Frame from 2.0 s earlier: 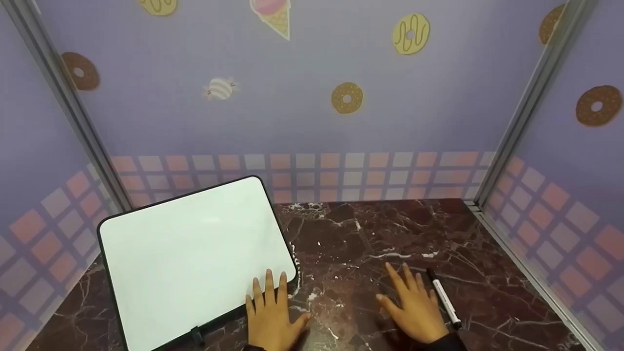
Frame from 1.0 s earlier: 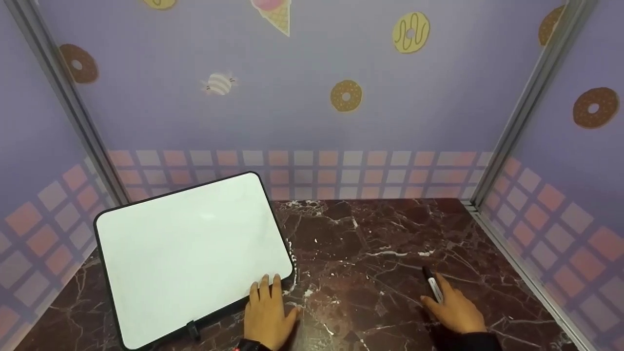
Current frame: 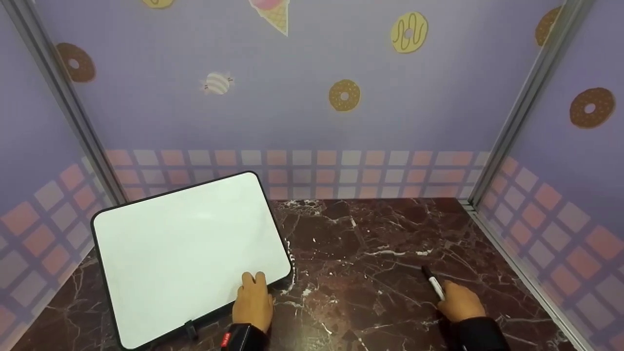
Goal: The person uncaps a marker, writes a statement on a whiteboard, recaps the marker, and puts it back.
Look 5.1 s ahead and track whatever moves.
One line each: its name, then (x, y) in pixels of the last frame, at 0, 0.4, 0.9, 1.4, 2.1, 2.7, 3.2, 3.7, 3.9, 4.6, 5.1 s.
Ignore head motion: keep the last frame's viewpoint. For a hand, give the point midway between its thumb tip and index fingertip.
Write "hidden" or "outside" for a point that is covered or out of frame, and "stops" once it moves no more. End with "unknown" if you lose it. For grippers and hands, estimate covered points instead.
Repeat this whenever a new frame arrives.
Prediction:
black-framed whiteboard: (190, 257) (190, 257) (192, 256) (194, 256) (210, 253) (236, 252) (254, 251) (263, 250) (267, 250) (283, 249) (299, 249)
white marker pen: (440, 292) (437, 287) (422, 277) (413, 272) (405, 268) stops
black marker cap: (427, 272) (421, 270) (400, 264) (390, 260) (383, 256) (385, 257) (383, 261) stops
left hand: (263, 285) (262, 284) (261, 285) (262, 287) (271, 290) (289, 297) (301, 301) (310, 302) (314, 303) (327, 307) (339, 310)
right hand: (437, 297) (435, 287) (416, 274) (406, 268) (400, 265) stops

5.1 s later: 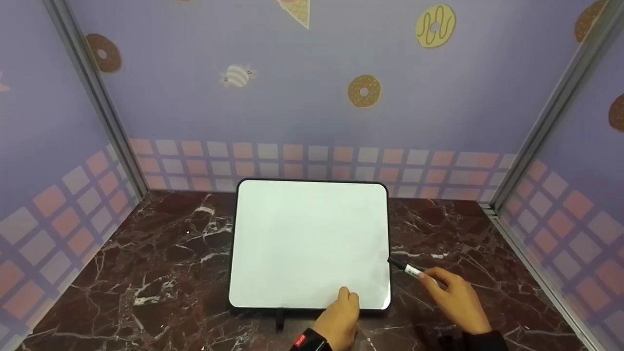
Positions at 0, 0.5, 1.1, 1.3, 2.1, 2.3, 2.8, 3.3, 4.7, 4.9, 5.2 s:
black-framed whiteboard: (311, 245) (318, 246) (323, 247) stops
white marker pen: (419, 275) (418, 276) (415, 276) (415, 276) (410, 278) (409, 277) (401, 279) (374, 275) (353, 275) (366, 278) (372, 281)
black marker cap: (397, 263) (395, 264) (393, 264) (393, 265) (387, 268) (386, 267) (378, 269) (350, 268) (322, 280) (331, 285) (335, 289)
left hand: (349, 309) (356, 311) (360, 314) (361, 315) (354, 311) (337, 296) (318, 272) (318, 269) (322, 276) (332, 281) (337, 286)
right hand: (415, 270) (413, 272) (411, 272) (410, 273) (405, 274) (403, 274) (396, 276) (369, 273) (357, 254) unknown

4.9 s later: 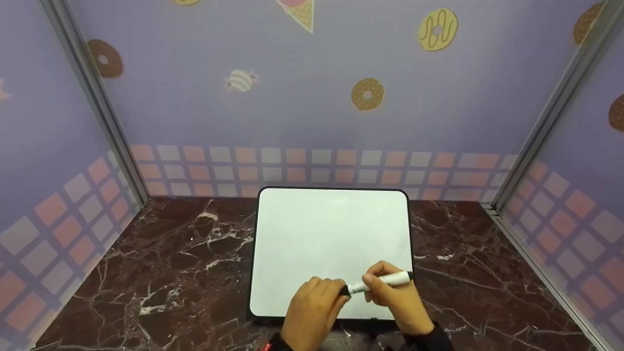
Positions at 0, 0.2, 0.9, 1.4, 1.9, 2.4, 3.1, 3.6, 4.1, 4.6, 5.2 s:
white marker pen: (378, 283) (385, 286) (394, 294) (411, 313) (564, 299) (514, 286) (502, 283) (499, 283) (489, 281) (472, 280) (411, 266)
black marker cap: (344, 291) (349, 295) (356, 299) (364, 314) (261, 253) (200, 268) (191, 289) (193, 294) (187, 300) stops
left hand: (343, 286) (349, 291) (355, 296) (360, 310) (257, 249) (199, 265) (186, 289) (189, 292) (240, 249) (250, 257) (250, 257)

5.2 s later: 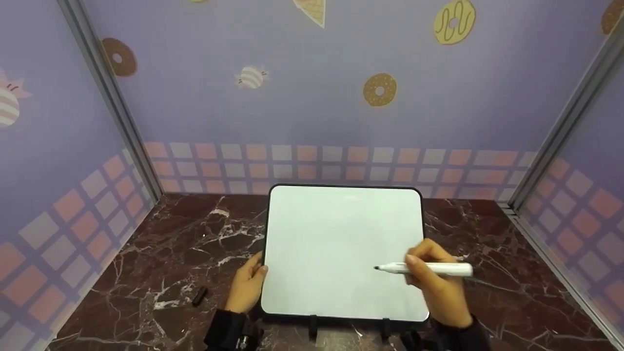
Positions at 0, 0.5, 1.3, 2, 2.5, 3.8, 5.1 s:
white marker pen: (425, 268) (350, 248) (315, 237) (304, 230) (303, 229) (306, 241) (319, 227)
right hand: (403, 257) (330, 241) (297, 229) (286, 222) (286, 223) (288, 233) (303, 220)

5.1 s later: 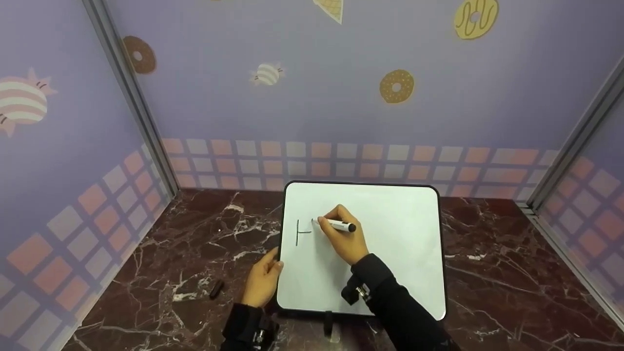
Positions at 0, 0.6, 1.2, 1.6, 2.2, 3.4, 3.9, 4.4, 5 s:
white marker pen: (334, 224) (333, 226) (334, 240) (337, 241) (338, 239) (336, 239) (341, 240) (348, 238) (346, 225)
right hand: (319, 217) (317, 219) (318, 235) (320, 234) (323, 231) (319, 231) (326, 234) (331, 229) (329, 217)

